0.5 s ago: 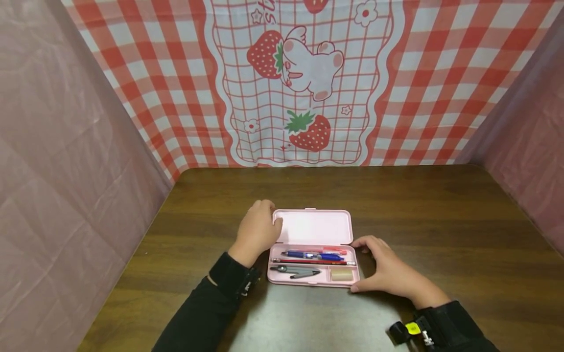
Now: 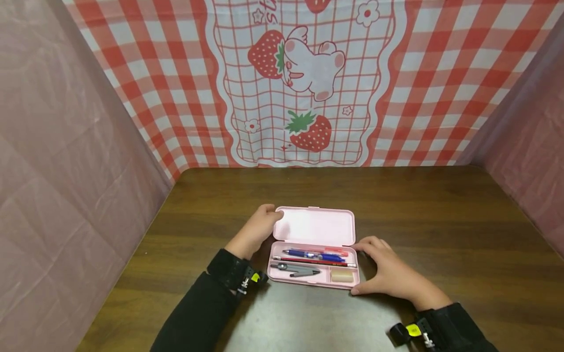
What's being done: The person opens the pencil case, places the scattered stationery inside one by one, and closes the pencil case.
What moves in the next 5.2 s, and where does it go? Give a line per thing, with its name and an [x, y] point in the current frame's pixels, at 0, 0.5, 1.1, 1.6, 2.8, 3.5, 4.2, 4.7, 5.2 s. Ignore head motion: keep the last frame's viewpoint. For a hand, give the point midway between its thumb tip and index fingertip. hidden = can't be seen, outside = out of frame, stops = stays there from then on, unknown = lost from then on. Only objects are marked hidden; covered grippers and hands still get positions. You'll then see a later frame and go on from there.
left hand: [284, 209] [285, 206] [291, 212] [295, 218] [307, 239] [317, 252] [320, 260] [327, 262] [327, 264]

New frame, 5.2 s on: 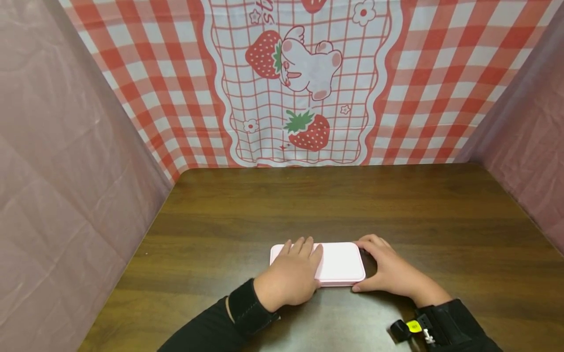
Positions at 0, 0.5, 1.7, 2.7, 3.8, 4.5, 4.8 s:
pink pencil case: [317, 263] [317, 263] [317, 263] [316, 261] [316, 262] [314, 240] [315, 233]
left hand: [326, 262] [325, 268] [329, 268] [327, 266] [284, 254] [283, 234] [285, 227]

